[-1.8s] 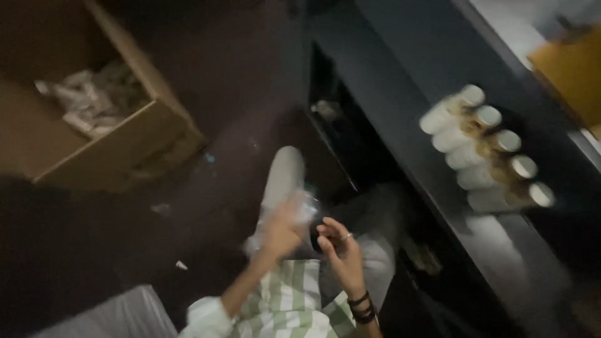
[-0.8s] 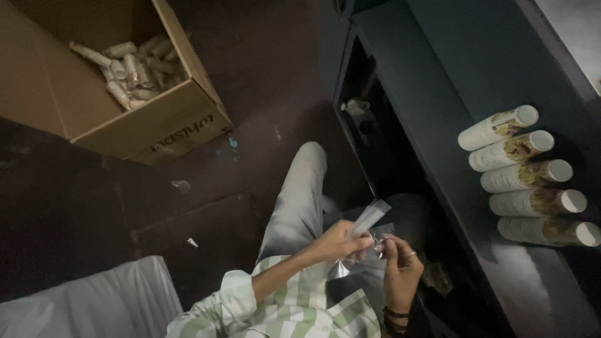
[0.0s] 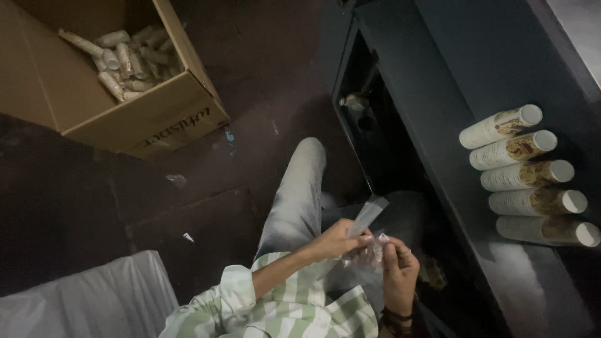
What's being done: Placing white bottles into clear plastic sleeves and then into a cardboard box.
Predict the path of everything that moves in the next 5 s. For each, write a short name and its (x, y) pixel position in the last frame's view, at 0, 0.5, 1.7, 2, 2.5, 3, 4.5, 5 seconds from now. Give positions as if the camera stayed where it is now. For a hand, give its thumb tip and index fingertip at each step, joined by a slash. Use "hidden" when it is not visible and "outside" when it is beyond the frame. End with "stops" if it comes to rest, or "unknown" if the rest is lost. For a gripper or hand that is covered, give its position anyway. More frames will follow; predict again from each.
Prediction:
bunch of clear plastic sleeves: (364, 220) (354, 214) (512, 205) (415, 237) (342, 243) (264, 186) (369, 234) (389, 201)
clear plastic sleeve: (370, 253) (361, 248) (582, 239) (424, 280) (333, 279) (296, 215) hidden hidden
short stack of paper cups: (546, 231) (546, 231) (554, 236) (425, 277) (329, 281) (298, 217) hidden hidden
left hand: (370, 241)/(372, 244) (366, 233)/(372, 233) (541, 231)/(552, 234) (428, 257)/(430, 260) (349, 264)/(351, 259) (261, 205)/(272, 202) (381, 230)/(387, 239) (402, 219)/(414, 212)
right hand: (389, 245)/(381, 239) (394, 237)/(384, 233) (599, 246)/outside (466, 270)/(465, 264) (385, 254)/(368, 258) (383, 251)/(384, 236) unknown

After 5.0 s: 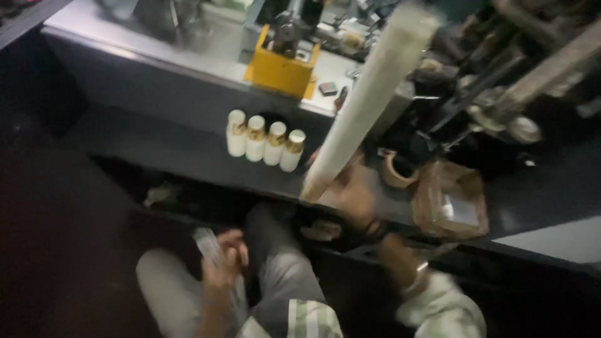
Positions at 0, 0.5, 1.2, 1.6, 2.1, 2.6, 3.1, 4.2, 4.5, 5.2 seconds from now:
bunch of clear plastic sleeves: (212, 252) (120, 285) (265, 277) (274, 304) (269, 312) (267, 312) (267, 314) (264, 312) (265, 311) (267, 307)
stack of nested paper cups: (366, 103) (213, 278) (328, 180) (340, 146) (309, 146) (322, 146) (328, 139) (321, 168) (340, 157) (337, 193)
short stack of paper cups: hidden hidden hidden hidden hidden hidden (289, 187) (295, 173) stops
short stack of paper cups: hidden hidden hidden hidden hidden hidden hidden hidden (306, 189) (312, 178)
left hand: (231, 251)/(237, 235) (149, 278)/(153, 276) (259, 257)/(280, 259) (289, 295)/(298, 295) (282, 306)/(291, 308) (281, 305)/(290, 308) (280, 307)/(289, 310) (278, 306)/(287, 308) (277, 305)/(287, 307) (278, 303)/(289, 303)
right hand: (312, 184)/(317, 158) (262, 321)/(262, 283) (272, 263)/(275, 239) (291, 214)/(296, 198) (289, 186)/(303, 158) (295, 178)/(307, 162) (301, 173)/(314, 159) (306, 185)/(320, 163) (323, 177)/(342, 162) (327, 203)/(338, 193)

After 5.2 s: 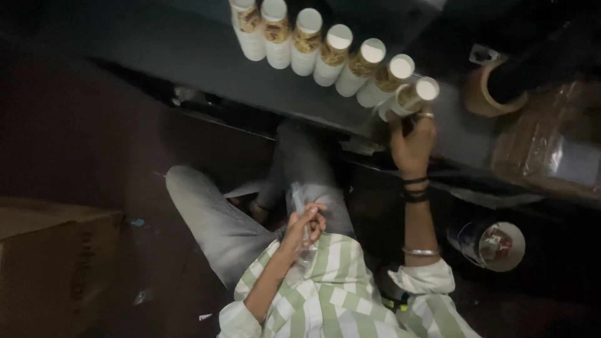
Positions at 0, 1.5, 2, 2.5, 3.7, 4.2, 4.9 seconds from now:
stack of nested paper cups: hidden hidden outside outside hidden hidden (449, 103)
right hand: (391, 111)/(408, 99) (554, 49)/outside outside (524, 13)/outside outside unknown

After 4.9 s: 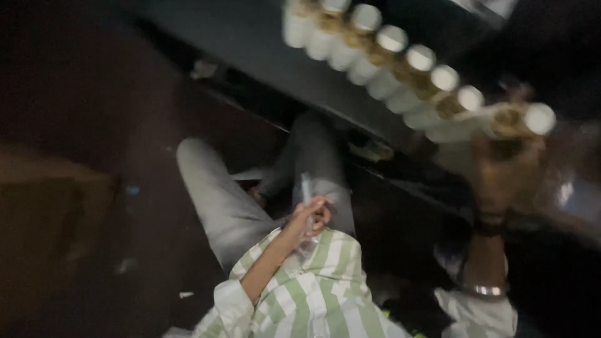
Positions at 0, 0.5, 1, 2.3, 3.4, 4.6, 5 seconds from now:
bunch of clear plastic sleeves: (307, 200) (313, 199) (314, 197) (313, 202) (313, 201) (274, 190) (272, 191)
stack of nested paper cups: (493, 123) (499, 122) (565, 126) (516, 117) (514, 109) stops
short stack of paper cups: hidden hidden (468, 127) (483, 134) (471, 134) stops
clear plastic sleeve: hidden hidden hidden hidden hidden (272, 224) (296, 211)
left hand: (321, 203)/(331, 206) (324, 200)/(334, 202) (324, 199)/(334, 201) (324, 203)/(334, 206) (326, 202)/(321, 189) (290, 201)/(294, 196) (291, 205)/(293, 204)
right hand: (469, 139)/(515, 122) (470, 133)/(500, 123) (516, 140)/(593, 130) (491, 128)/(537, 114) (376, 194)/(379, 187) (308, 193)/(298, 188) (324, 188)/(317, 198)

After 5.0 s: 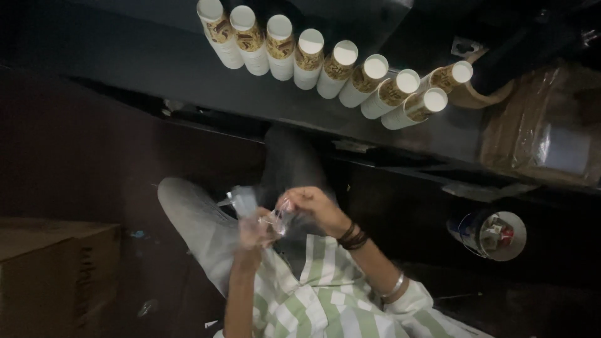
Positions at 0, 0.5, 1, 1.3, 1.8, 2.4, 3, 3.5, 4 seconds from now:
bunch of clear plastic sleeves: (247, 208) (307, 237) (369, 97) (328, 157) (249, 225) (233, 228) (170, 248) (228, 220) (231, 220)
short stack of paper cups: (414, 109) (414, 109) (422, 105) (366, 173) (267, 268) (256, 271) (160, 241) hidden hidden
clear plastic sleeve: (272, 223) (290, 265) (429, 105) (363, 176) (266, 263) (255, 268) (162, 242) hidden hidden
left hand: (269, 217)/(271, 216) (320, 239)/(322, 237) (411, 103)/(413, 100) (344, 159)/(350, 157) (263, 230)/(271, 227) (247, 239)/(248, 228) (166, 243)/(170, 230) (237, 209)/(251, 218) (255, 216)/(261, 220)
right hand: (291, 196)/(288, 207) (317, 248)/(320, 245) (452, 81)/(455, 75) (388, 143)/(384, 140) (269, 225)/(266, 235) (245, 248)/(238, 225) (272, 200)/(281, 226) (279, 198)/(279, 222) (294, 198)/(283, 202)

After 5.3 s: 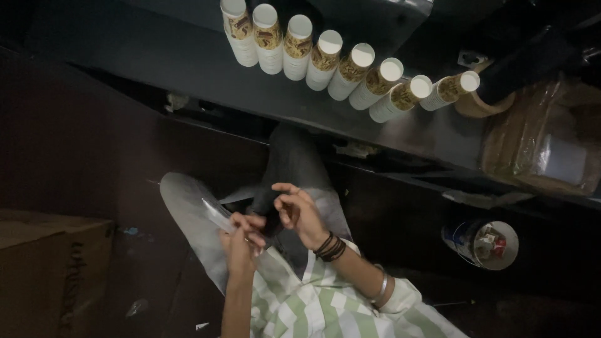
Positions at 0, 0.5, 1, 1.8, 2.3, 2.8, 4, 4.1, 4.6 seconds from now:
bunch of clear plastic sleeves: (225, 221) (235, 215) (224, 221) (248, 215) (260, 222) (260, 215) (243, 213) (250, 211) (303, 250)
clear plastic sleeve: hidden hidden hidden hidden hidden (268, 210) (261, 230) (262, 234) (307, 264)
left hand: (245, 218)/(246, 225) (256, 219)/(261, 215) (239, 217)/(245, 222) (254, 215)/(249, 204) (276, 227)/(269, 208) (282, 231)/(256, 194) (259, 218)/(261, 218) (267, 222)/(266, 215) (308, 258)/(306, 257)
right hand: (286, 196)/(276, 190) (282, 197)/(273, 195) (283, 198)/(275, 197) (276, 207)/(268, 204) (270, 211)/(266, 207) (267, 215)/(265, 197) (279, 204)/(273, 204) (286, 204)/(279, 212) (316, 260)/(306, 251)

